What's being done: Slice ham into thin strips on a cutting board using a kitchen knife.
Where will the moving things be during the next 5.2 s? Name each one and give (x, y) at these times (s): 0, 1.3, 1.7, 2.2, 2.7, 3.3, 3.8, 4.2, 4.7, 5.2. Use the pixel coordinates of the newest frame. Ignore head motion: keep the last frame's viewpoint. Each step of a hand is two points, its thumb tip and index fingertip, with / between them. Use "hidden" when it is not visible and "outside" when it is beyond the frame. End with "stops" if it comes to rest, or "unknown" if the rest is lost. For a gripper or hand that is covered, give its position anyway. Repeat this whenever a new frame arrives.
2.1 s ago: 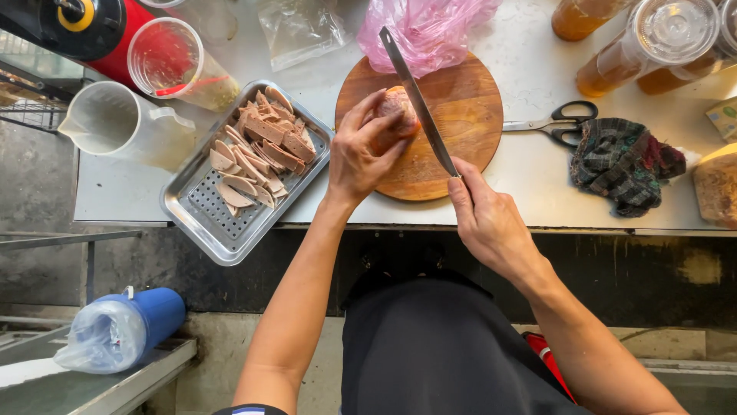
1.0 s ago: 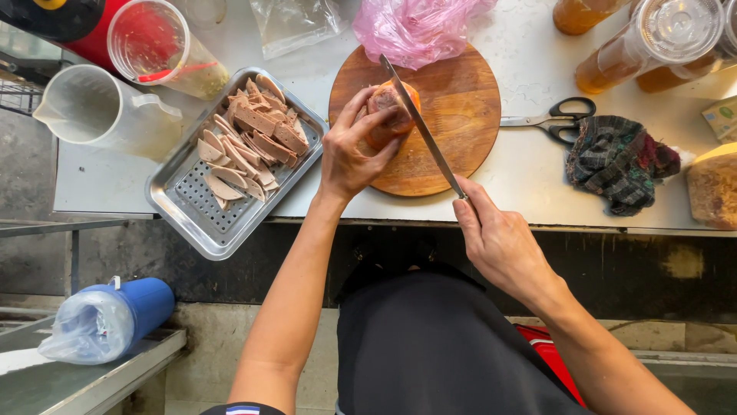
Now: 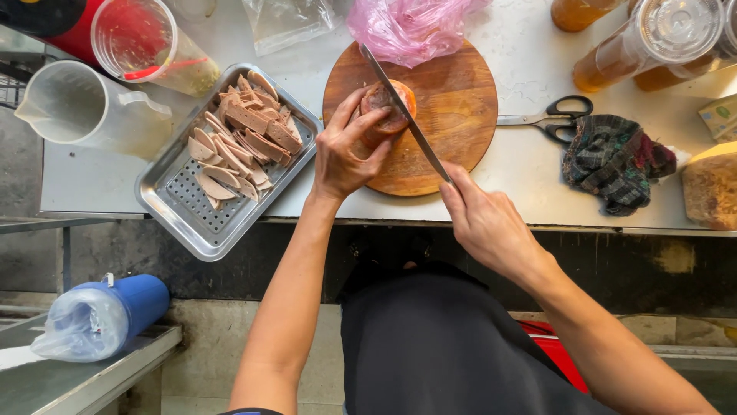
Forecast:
kitchen knife with wooden handle: (418, 135) (412, 144) (391, 109) (411, 149) (388, 105) (409, 150) (420, 167) (421, 128) (397, 127) (389, 123)
large orange-skinned ham roll: (386, 106) (379, 109) (377, 108) (377, 106) (376, 106) (376, 111) (378, 113) (380, 114) (375, 115) (373, 114)
left hand: (388, 144)/(384, 110) (383, 141)/(377, 111) (386, 140)/(377, 110) (382, 138)/(374, 107) (385, 138)/(377, 107) (388, 137)/(379, 108) (384, 143)/(377, 106) (383, 144)/(372, 114) (382, 143)/(369, 114) (383, 145)/(363, 112)
right hand: (444, 188)/(441, 164) (434, 186)/(431, 164) (412, 154)/(413, 141) (434, 193)/(432, 172) (402, 150)/(405, 139) (427, 182)/(422, 164) (444, 207)/(441, 194) (445, 185)/(442, 158) (423, 179)/(421, 151) (416, 172)/(417, 150)

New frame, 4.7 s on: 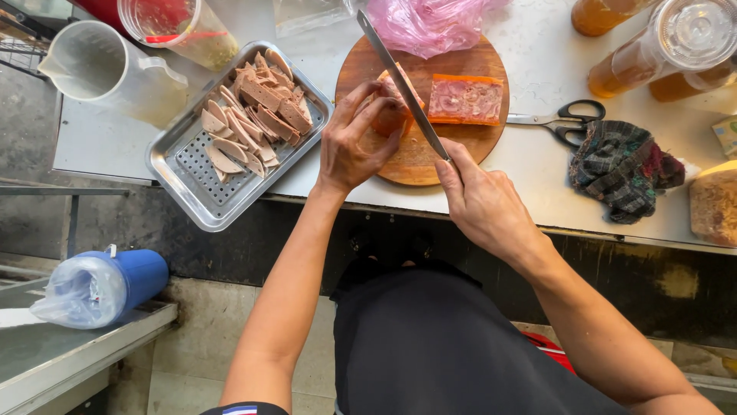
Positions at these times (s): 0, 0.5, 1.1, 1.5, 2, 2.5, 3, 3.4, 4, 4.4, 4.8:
kitchen knife with wooden handle: (416, 111) (405, 107) (417, 135) (386, 92) (409, 133) (379, 88) (406, 132) (390, 103) (388, 94) (486, 97) (567, 116)
large orange-skinned ham roll: (394, 98) (394, 96) (393, 97) (392, 98) (391, 98) (393, 96) (392, 95) (392, 95) (394, 95) (393, 97) (389, 79)
left hand: (398, 128)/(388, 96) (399, 130)/(383, 94) (393, 129)/(381, 98) (390, 129)/(378, 99) (389, 130)/(377, 100) (388, 126)/(374, 97) (389, 125)/(374, 97) (387, 123)/(374, 94) (391, 123)/(379, 93) (426, 123)/(375, 62) (427, 98)/(388, 58)
right hand: (437, 165)/(437, 137) (431, 159)/(433, 137) (444, 191)/(444, 164) (415, 145)/(416, 129) (437, 183)/(437, 165) (407, 136)/(411, 125) (435, 176)/(434, 160) (421, 148)/(425, 136) (415, 142)/(415, 125) (505, 162)/(500, 132) (551, 179)/(573, 146)

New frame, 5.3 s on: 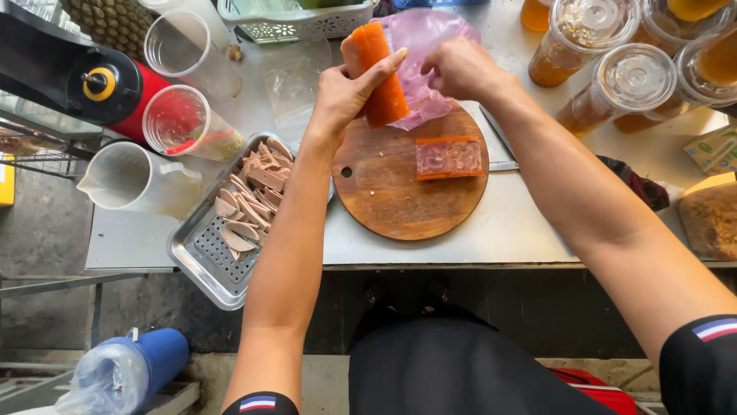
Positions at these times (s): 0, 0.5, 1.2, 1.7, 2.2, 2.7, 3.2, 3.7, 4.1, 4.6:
kitchen knife with wooden handle: (497, 131) (497, 131) (535, 153) (527, 180) (468, 226) (476, 216) (407, 215) (395, 222) (382, 202) (386, 197)
large orange-skinned ham roll: (375, 74) (425, 45) (403, 63) (403, 63) (403, 63) (403, 63) hidden hidden hidden hidden
half-round piece of orange-skinned ham: (448, 158) (448, 158) (462, 146) (391, 196) (377, 197) (377, 197) (385, 194) (378, 198) stops
pink plastic bag: (421, 63) (424, 64) (402, 98) stops
left hand: (396, 61)/(386, 74) (442, 59)/(411, 26) (451, 159)/(473, 129) (393, 207)/(381, 184) (412, 250)/(403, 251) (476, 301)/(472, 284) (390, 212)/(380, 185) (390, 209)/(379, 189) (387, 210)/(379, 185) (387, 208)/(379, 183)
right hand: (440, 73)/(420, 67) (472, 0)/(460, 3) (541, 172)/(545, 150) (548, 224)/(559, 203) (478, 238)/(543, 193) (461, 265)/(506, 221) (431, 259)/(435, 221) (425, 257)/(430, 231) (413, 235)/(414, 212) (415, 228)/(416, 207)

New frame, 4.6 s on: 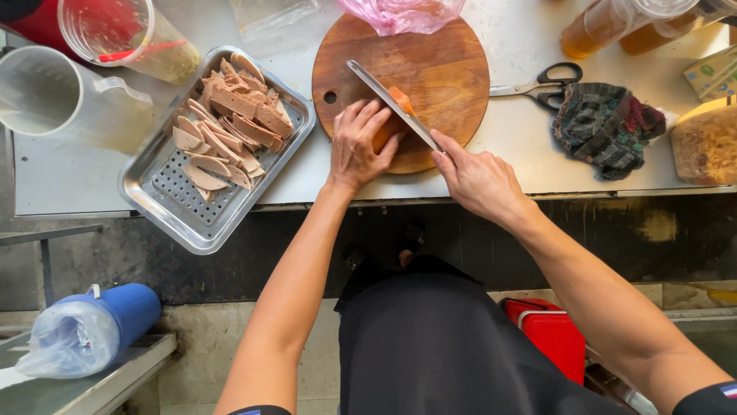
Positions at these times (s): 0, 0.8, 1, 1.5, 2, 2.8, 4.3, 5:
kitchen knife with wooden handle: (409, 119) (438, 139) (430, 146) (404, 117) (417, 128) (425, 144) (430, 131) (405, 122)
right hand: (437, 157)/(435, 133) (469, 174)/(468, 153) (459, 187)/(456, 159) (431, 152)/(428, 131) (445, 165)/(441, 142) (456, 186)/(452, 162) (462, 172)/(459, 151) (435, 159)/(432, 141)

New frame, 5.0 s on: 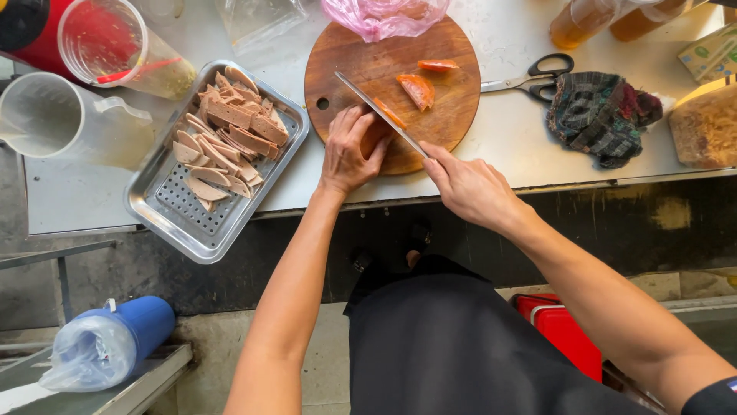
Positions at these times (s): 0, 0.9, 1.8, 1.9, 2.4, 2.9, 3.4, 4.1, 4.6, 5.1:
kitchen knife with wooden handle: (397, 129) (415, 142) (413, 152) (418, 153) (400, 138) (410, 150) (386, 124) (404, 144) (405, 149) (386, 129)
right hand: (428, 165)/(425, 146) (443, 175)/(438, 155) (443, 188)/(436, 165) (447, 190)/(440, 168) (432, 174)/(428, 156) (440, 187)/(436, 166) (415, 158)/(412, 142) (438, 185)/(432, 164) (436, 186)/(431, 165) (416, 161)/(411, 144)

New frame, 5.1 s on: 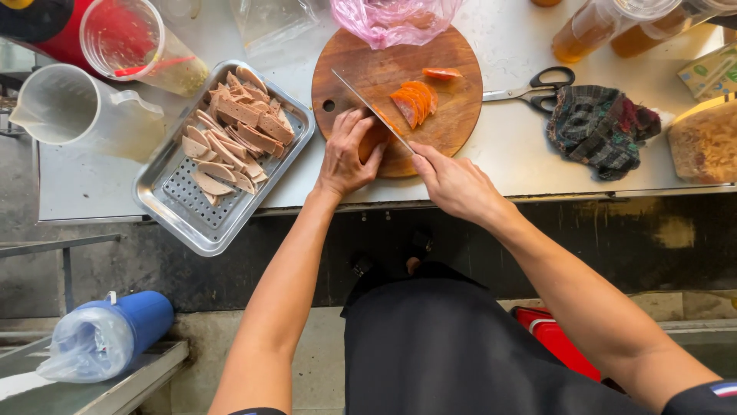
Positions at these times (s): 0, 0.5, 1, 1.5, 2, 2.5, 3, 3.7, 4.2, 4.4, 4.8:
kitchen knife with wooden handle: (388, 126) (398, 137) (419, 148) (427, 162) (416, 149) (403, 139) (388, 119) (414, 149) (426, 129) (422, 135) (410, 147)
right hand: (416, 157)/(413, 141) (431, 171)/(427, 156) (450, 182)/(444, 168) (459, 199)/(452, 180) (442, 187)/(438, 166) (434, 176)/(428, 157) (420, 160)/(417, 146) (447, 189)/(439, 175) (447, 174)/(443, 157) (440, 178)/(439, 156) (432, 185)/(431, 162)

